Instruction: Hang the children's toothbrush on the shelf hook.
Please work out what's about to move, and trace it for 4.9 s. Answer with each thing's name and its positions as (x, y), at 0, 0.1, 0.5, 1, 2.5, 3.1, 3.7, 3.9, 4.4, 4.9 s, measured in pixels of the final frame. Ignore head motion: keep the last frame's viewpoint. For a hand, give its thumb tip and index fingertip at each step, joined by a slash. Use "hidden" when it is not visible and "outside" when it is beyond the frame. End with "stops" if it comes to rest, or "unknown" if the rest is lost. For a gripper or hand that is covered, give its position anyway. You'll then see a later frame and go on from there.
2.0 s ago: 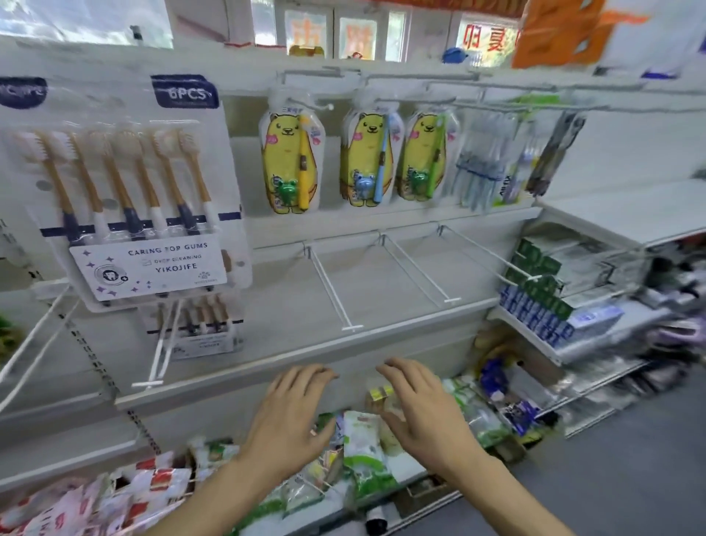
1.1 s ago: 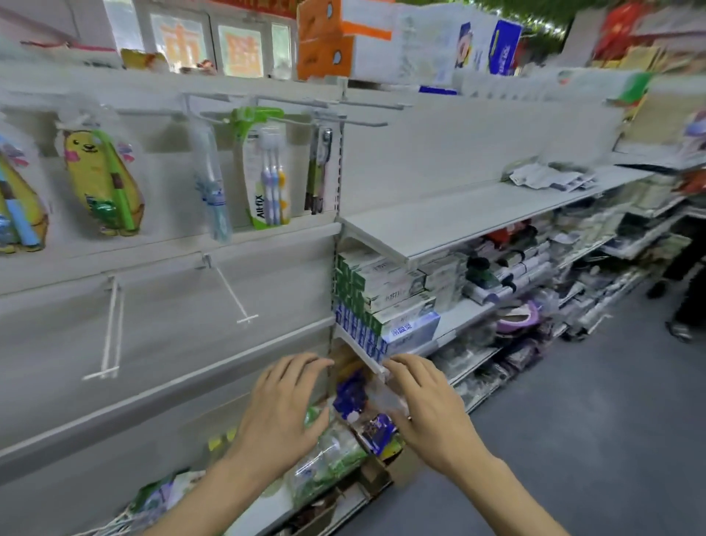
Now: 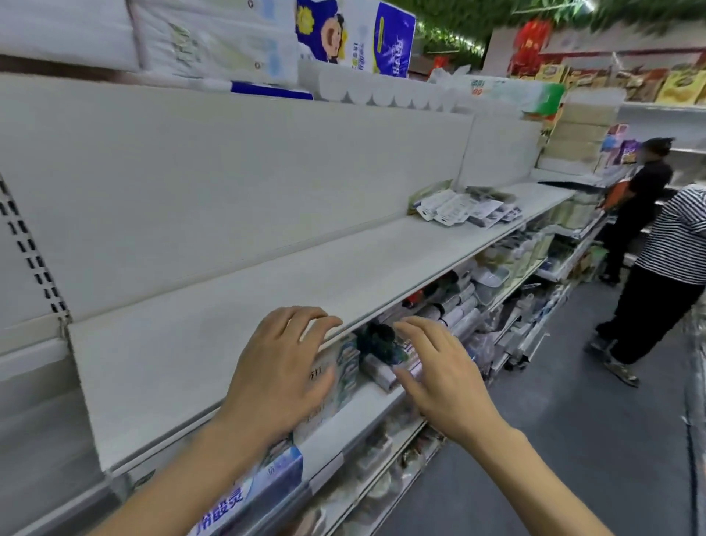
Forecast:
yellow bear pack with blue children's toothbrush: (435, 202) (435, 202) (435, 202) (435, 202) (469, 186) (459, 240) (424, 354) (389, 435) outside hidden
yellow bear pack with blue children's toothbrush: (455, 210) (455, 210) (455, 210) (455, 210) (484, 181) (458, 205) (408, 285) (381, 340) outside hidden
left hand: (326, 361)/(333, 325) (351, 338)/(350, 307) (431, 277)/(422, 256) (418, 229)/(437, 214) (464, 172)/(460, 166) (442, 215)/(438, 207) (407, 357)/(379, 336) (374, 447)/(323, 445) outside unknown
right hand: (395, 366)/(398, 324) (411, 341)/(413, 303) (466, 278)/(461, 252) (480, 237)/(473, 217) (484, 187)/(481, 186) (465, 209)/(457, 203) (421, 291)/(409, 281) (393, 346)/(385, 335) outside unknown

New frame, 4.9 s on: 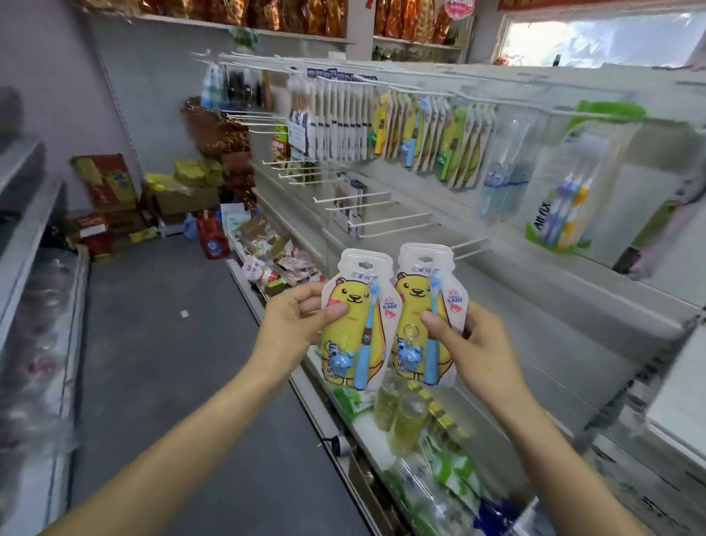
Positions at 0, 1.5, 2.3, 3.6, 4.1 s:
yellow bear pack with blue children's toothbrush: (359, 320) (308, 175) (314, 175) (331, 168) (343, 159)
yellow bear pack with blue children's toothbrush: (426, 316) (327, 128) (346, 118) (348, 96) (348, 96)
left hand: (344, 307)/(343, 294) (305, 165)/(311, 160) (311, 167)/(318, 163) (331, 160)/(339, 158) (330, 183)/(342, 178)
right hand: (424, 313)/(420, 308) (334, 127)/(338, 121) (355, 114)/(358, 108) (369, 153)/(371, 158) (349, 152)/(355, 152)

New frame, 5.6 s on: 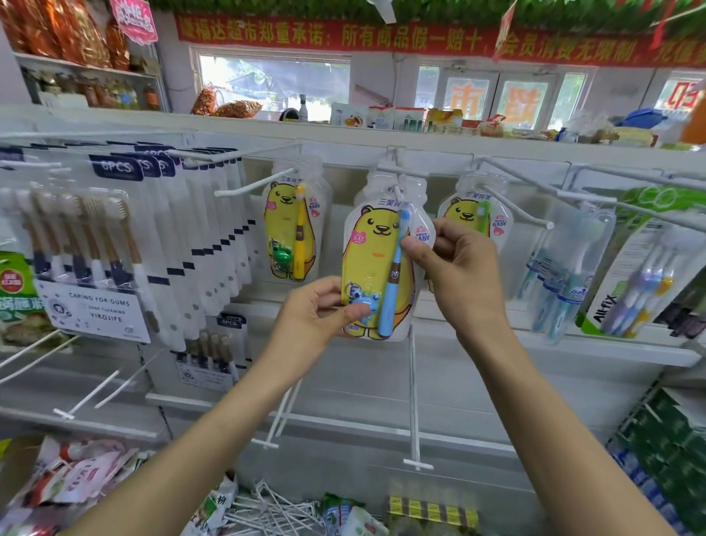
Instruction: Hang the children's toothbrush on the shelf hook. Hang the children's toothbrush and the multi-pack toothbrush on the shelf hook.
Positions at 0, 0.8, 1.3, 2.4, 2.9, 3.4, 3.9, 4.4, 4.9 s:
yellow bear pack with blue children's toothbrush: (384, 265) (384, 244) stops
left hand: (368, 308)/(367, 290) (354, 308)/(352, 307) (442, 401)/(447, 354) outside outside outside outside outside outside
right hand: (407, 241)/(406, 233) (418, 262)/(420, 263) (521, 413)/(517, 372) outside outside outside outside outside outside

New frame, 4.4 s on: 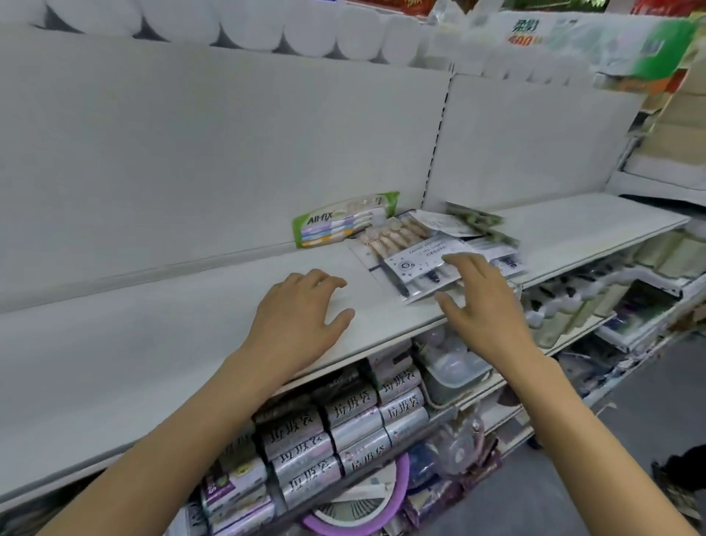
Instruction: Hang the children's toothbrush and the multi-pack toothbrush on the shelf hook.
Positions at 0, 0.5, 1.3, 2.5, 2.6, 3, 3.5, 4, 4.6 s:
yellow bear pack with blue children's toothbrush: (445, 223) (445, 223) (446, 229) (279, 284) (204, 317) outside hidden hidden hidden
YIKOJIFE six-pack of toothbrushes: (410, 255) (410, 255) (411, 261) (123, 435) (4, 517) hidden hidden hidden hidden
left hand: (351, 306)/(345, 277) (382, 270)/(349, 268) (405, 255)/(366, 238) outside outside unknown
right hand: (439, 294)/(447, 259) (443, 242)/(444, 216) (440, 244)/(438, 234) (288, 246)/(288, 244) (218, 273)/(212, 273) outside unknown

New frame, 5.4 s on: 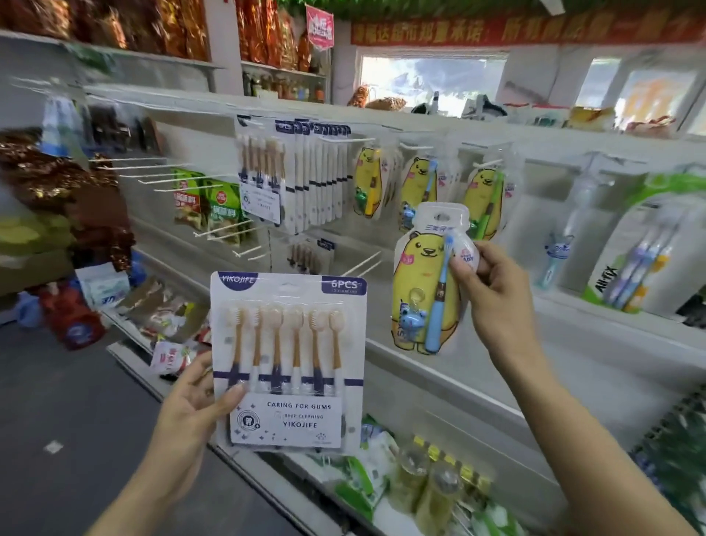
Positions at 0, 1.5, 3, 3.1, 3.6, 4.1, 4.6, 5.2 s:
yellow bear pack with blue children's toothbrush: (431, 280) (423, 195) (417, 199) stops
YIKOJIFE six-pack of toothbrushes: (288, 362) (278, 302) (228, 306) (232, 300) (241, 291) (241, 287) (262, 279) (289, 270)
left hand: (254, 388)/(236, 350) (243, 312)/(249, 286) (208, 316)/(213, 300) (212, 309)/(216, 295) (224, 298)/(228, 286) (226, 298)/(231, 284) (248, 287)/(252, 277) (269, 266)/(270, 266)
right hand: (452, 258)/(448, 252) (427, 176)/(432, 175) (244, 302)/(256, 291) (248, 296)/(260, 286) (257, 286)/(268, 278) (256, 276)/(267, 271) (277, 269)/(289, 270) (310, 263)/(320, 263)

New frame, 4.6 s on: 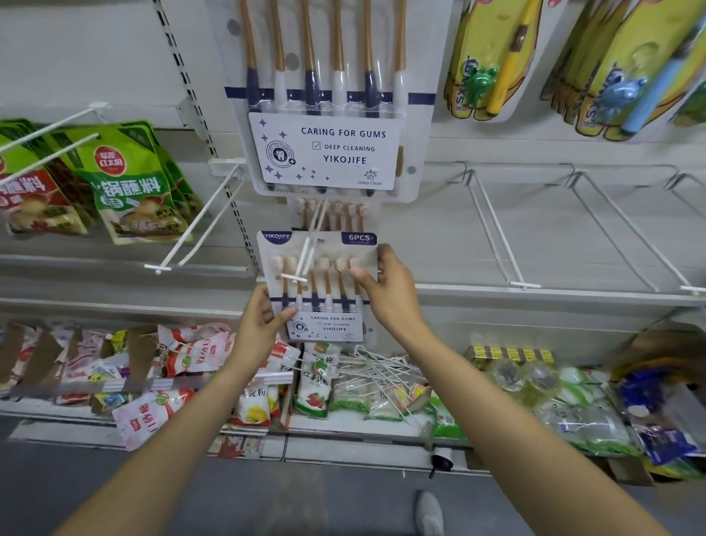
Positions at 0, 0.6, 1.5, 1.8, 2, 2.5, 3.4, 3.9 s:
YIKOJIFE six-pack of toothbrushes: (319, 287) (331, 250) (334, 237) (334, 237) (334, 237) hidden hidden hidden
left hand: (294, 308)/(285, 288) (289, 254)/(295, 256) (355, 313)/(348, 279) (442, 354)/(438, 309) (532, 383)/(533, 332) outside outside outside
right hand: (350, 265)/(364, 256) (367, 227)/(376, 220) (414, 307)/(416, 278) (491, 370)/(495, 332) (586, 406)/(587, 361) outside outside outside

